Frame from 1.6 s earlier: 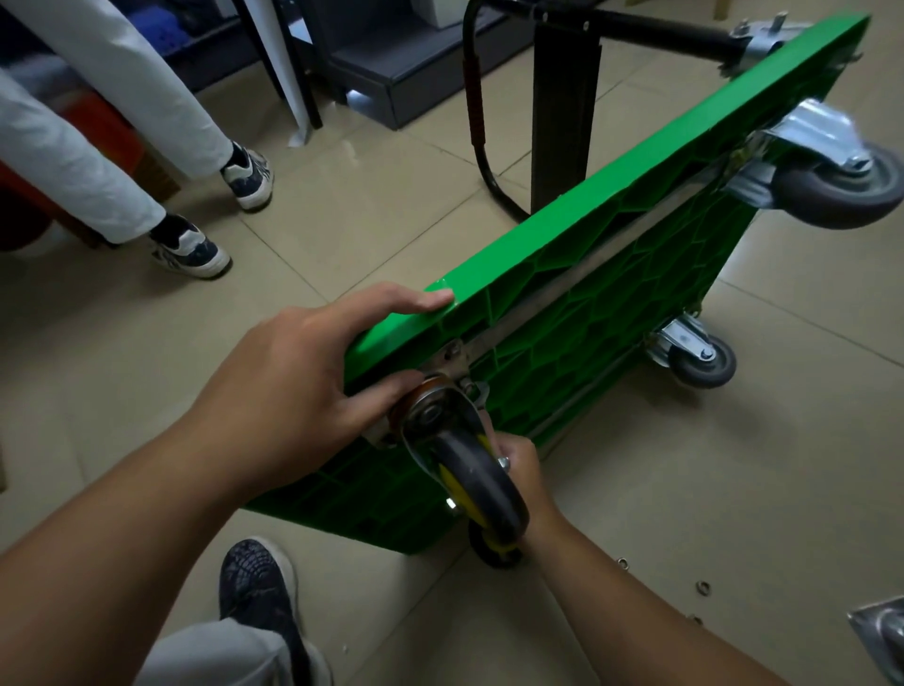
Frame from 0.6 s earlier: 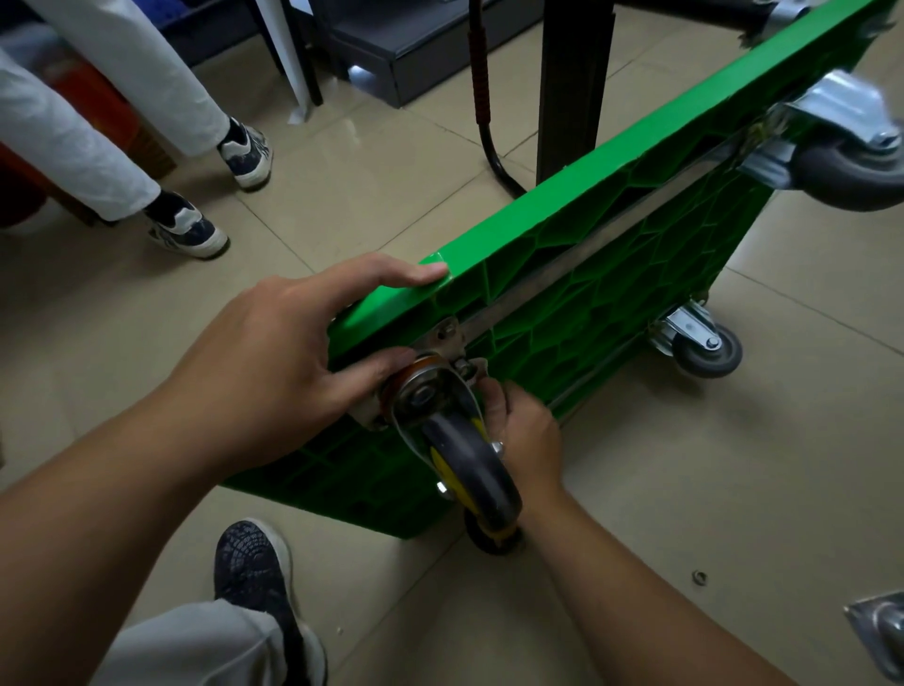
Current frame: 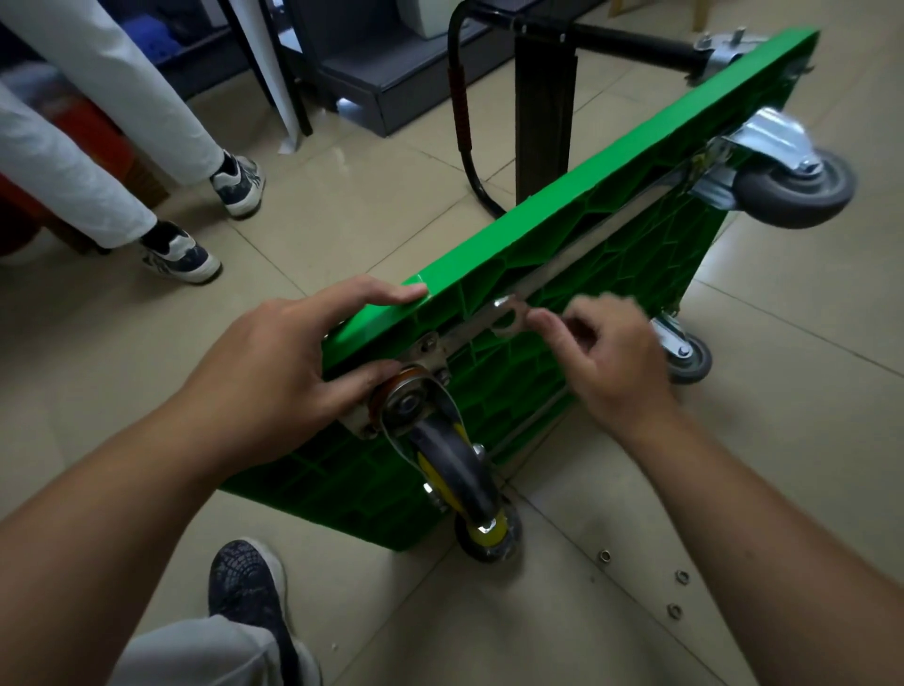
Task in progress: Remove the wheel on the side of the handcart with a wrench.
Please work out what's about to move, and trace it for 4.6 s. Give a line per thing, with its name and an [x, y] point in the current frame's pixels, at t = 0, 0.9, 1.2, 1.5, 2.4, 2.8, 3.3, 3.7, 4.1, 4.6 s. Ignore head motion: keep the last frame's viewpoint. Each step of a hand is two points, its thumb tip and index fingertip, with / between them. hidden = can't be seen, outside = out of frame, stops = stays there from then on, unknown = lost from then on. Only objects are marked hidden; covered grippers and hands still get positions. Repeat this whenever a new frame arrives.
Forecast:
silver open-end wrench: [534, 320] [457, 394] [496, 361] [527, 345] [460, 389] [495, 349] [479, 383] [458, 398] [471, 387] [505, 350]
right hand: [535, 312]/[571, 350] [449, 405]/[434, 430] [489, 363]/[528, 375] [516, 342]/[550, 363] [463, 393]/[463, 431] [476, 355]/[525, 347] [474, 390]/[456, 439] [453, 401]/[443, 440] [467, 386]/[479, 419] [483, 366]/[532, 363]

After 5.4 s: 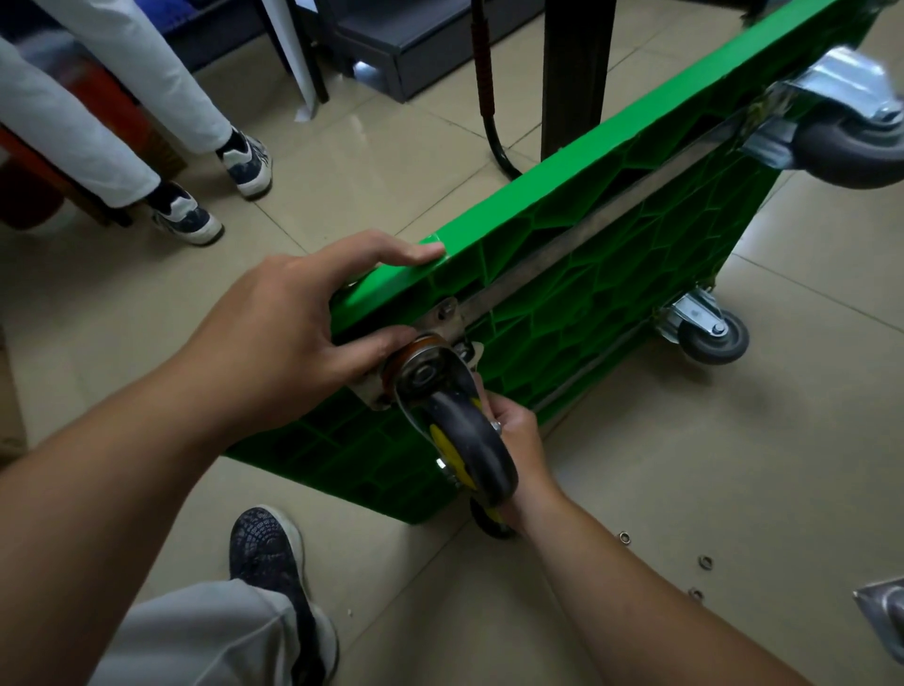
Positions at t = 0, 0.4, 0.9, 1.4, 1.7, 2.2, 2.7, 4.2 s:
silver open-end wrench: [476, 373] [528, 353] [526, 342] [527, 371] [527, 342] [538, 383] [481, 372] [479, 367]
right hand: [460, 381]/[437, 408] [492, 351]/[513, 365] [505, 354]/[531, 358] [501, 367]/[515, 384] [506, 343]/[554, 342] [524, 375]/[528, 416] [473, 382]/[473, 425] [472, 378]/[470, 425]

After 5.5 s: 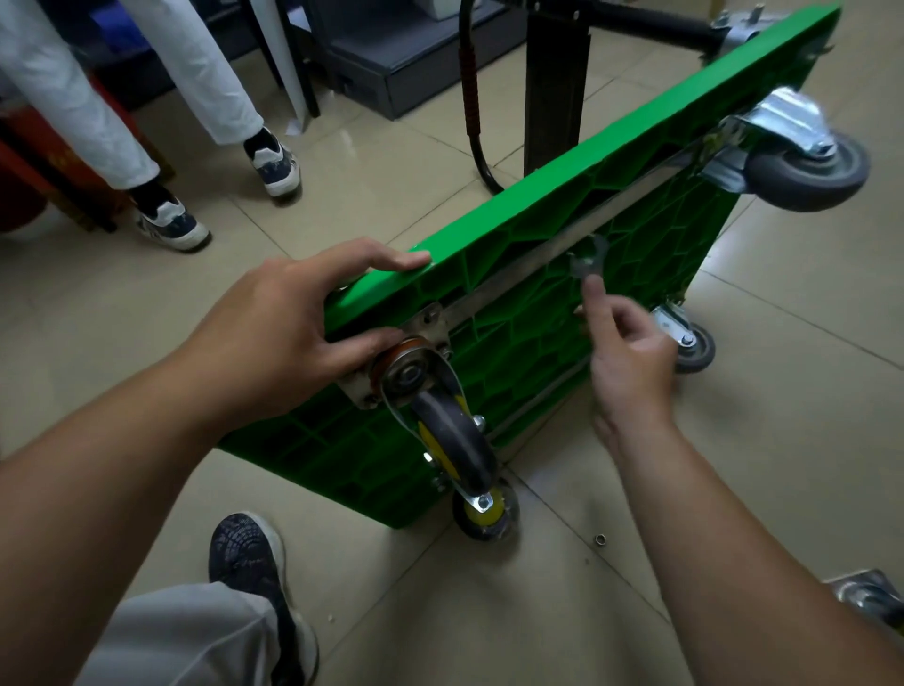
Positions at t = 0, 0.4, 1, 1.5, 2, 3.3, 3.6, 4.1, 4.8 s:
silver open-end wrench: [589, 276] [461, 372] [464, 367] [502, 325] [543, 333] [547, 541] stops
right hand: [588, 284]/[579, 313] [456, 384]/[451, 411] [455, 372]/[459, 392] [469, 342]/[510, 325] [512, 338]/[538, 339] [561, 569]/[550, 563] [495, 381]/[489, 420] [436, 346]/[457, 374] [430, 347]/[462, 362]

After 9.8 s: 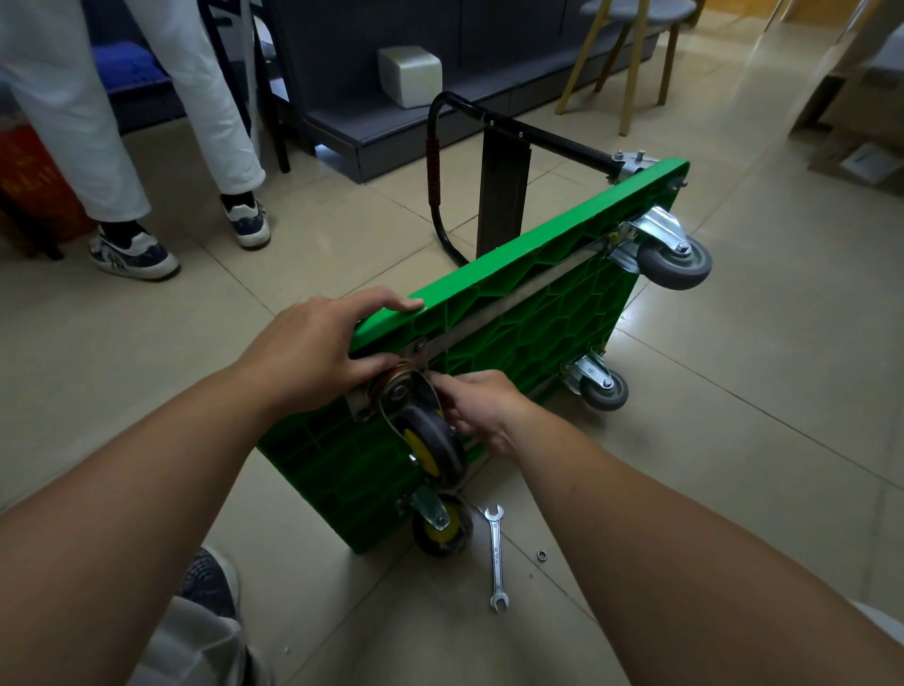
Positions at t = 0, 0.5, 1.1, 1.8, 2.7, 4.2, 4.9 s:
worn black and yellow caster wheel: [424, 430] [423, 430] [422, 430] [423, 429] [427, 429] [426, 427] [435, 450]
left hand: [398, 359]/[413, 298] [397, 358]/[415, 299] [398, 358]/[413, 297] [399, 358]/[414, 297] [405, 363]/[420, 301] [406, 362]/[419, 297] [361, 348]/[406, 294]
right hand: [415, 374]/[428, 397] [417, 385]/[436, 388] [414, 382]/[431, 378] [414, 378]/[430, 380] [539, 525]/[558, 520] [526, 434]/[521, 434] [431, 489]/[439, 424]

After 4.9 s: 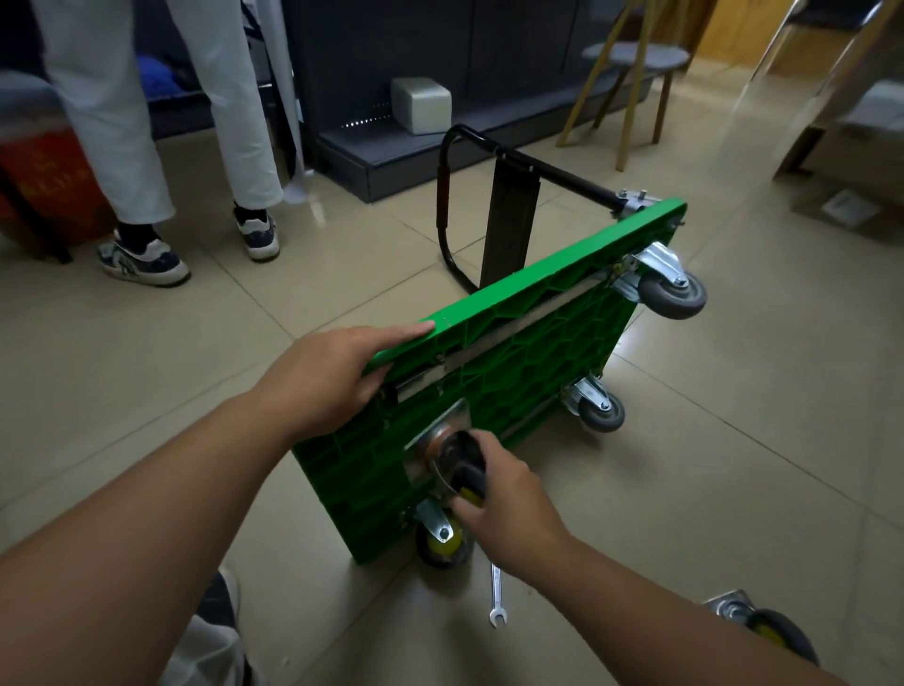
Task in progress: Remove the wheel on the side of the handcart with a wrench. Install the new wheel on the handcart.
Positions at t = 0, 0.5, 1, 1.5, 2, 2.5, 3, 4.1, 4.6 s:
worn black and yellow caster wheel: [452, 461] [616, 505] [635, 529] [645, 549] [649, 557] stops
shiny black and yellow caster wheel: [766, 628] [766, 628] [766, 628] [766, 628] [753, 626] [761, 597] [732, 469] [438, 422] [425, 425]
left hand: [389, 362]/[436, 313] [403, 369]/[438, 309] [536, 371]/[546, 336] [630, 483]/[633, 460] [637, 485]/[642, 465] [637, 465]/[646, 450] [584, 421]/[608, 389] [370, 372]/[384, 322] [379, 371]/[387, 321]
right hand: [447, 498]/[456, 436] [602, 526]/[626, 505] [633, 545]/[649, 533] [638, 548]/[652, 547] [738, 638]/[759, 643] [759, 608]/[777, 612] [708, 470]/[735, 467] [430, 428]/[455, 412] [413, 427]/[438, 416]

